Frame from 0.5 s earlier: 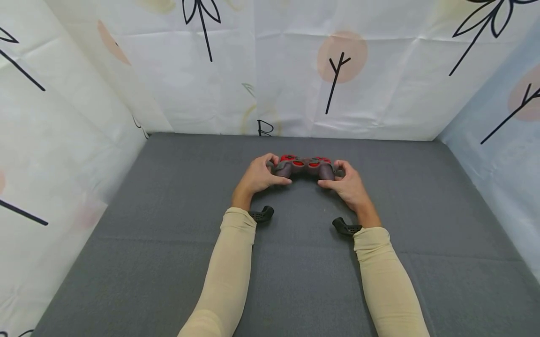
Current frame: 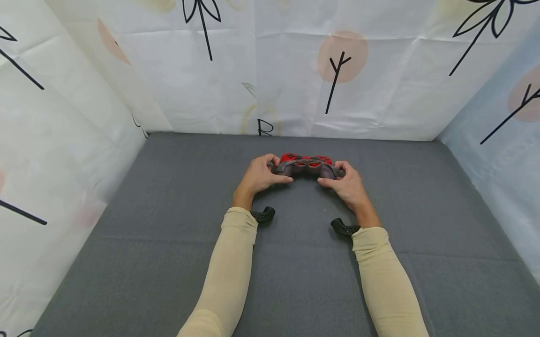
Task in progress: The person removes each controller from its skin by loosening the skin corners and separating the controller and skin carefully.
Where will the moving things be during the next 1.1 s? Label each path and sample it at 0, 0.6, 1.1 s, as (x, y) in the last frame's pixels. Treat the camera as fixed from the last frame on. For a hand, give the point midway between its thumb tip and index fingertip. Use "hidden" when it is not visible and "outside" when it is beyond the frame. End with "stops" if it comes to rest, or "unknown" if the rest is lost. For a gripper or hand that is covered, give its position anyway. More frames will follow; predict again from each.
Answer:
left hand: (283, 174) (285, 168) (287, 163)
right hand: (325, 175) (328, 168) (329, 163)

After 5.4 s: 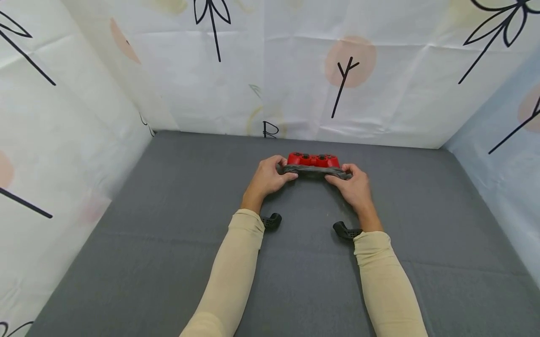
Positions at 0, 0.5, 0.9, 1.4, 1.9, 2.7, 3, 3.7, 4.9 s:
left hand: (289, 172) (289, 171) (289, 172) (288, 173) (290, 174) (287, 168) (285, 168) (301, 157) (301, 161)
right hand: (333, 174) (333, 174) (333, 174) (331, 175) (330, 175) (322, 173) (318, 174) (323, 163) (337, 160)

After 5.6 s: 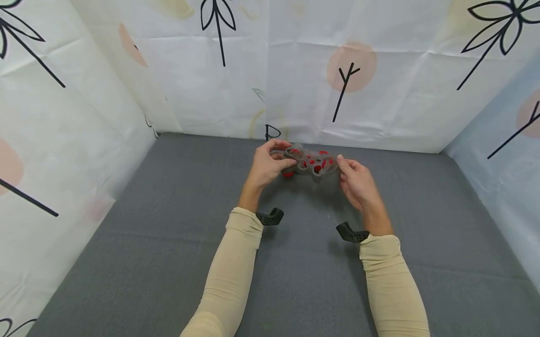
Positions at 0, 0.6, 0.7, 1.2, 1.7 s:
gray silicone controller skin: (312, 163) (317, 167) (317, 167) (311, 181) (309, 192)
left hand: (292, 154) (294, 159) (294, 158) (288, 176) (286, 187)
right hand: (336, 157) (339, 162) (339, 162) (334, 175) (331, 190)

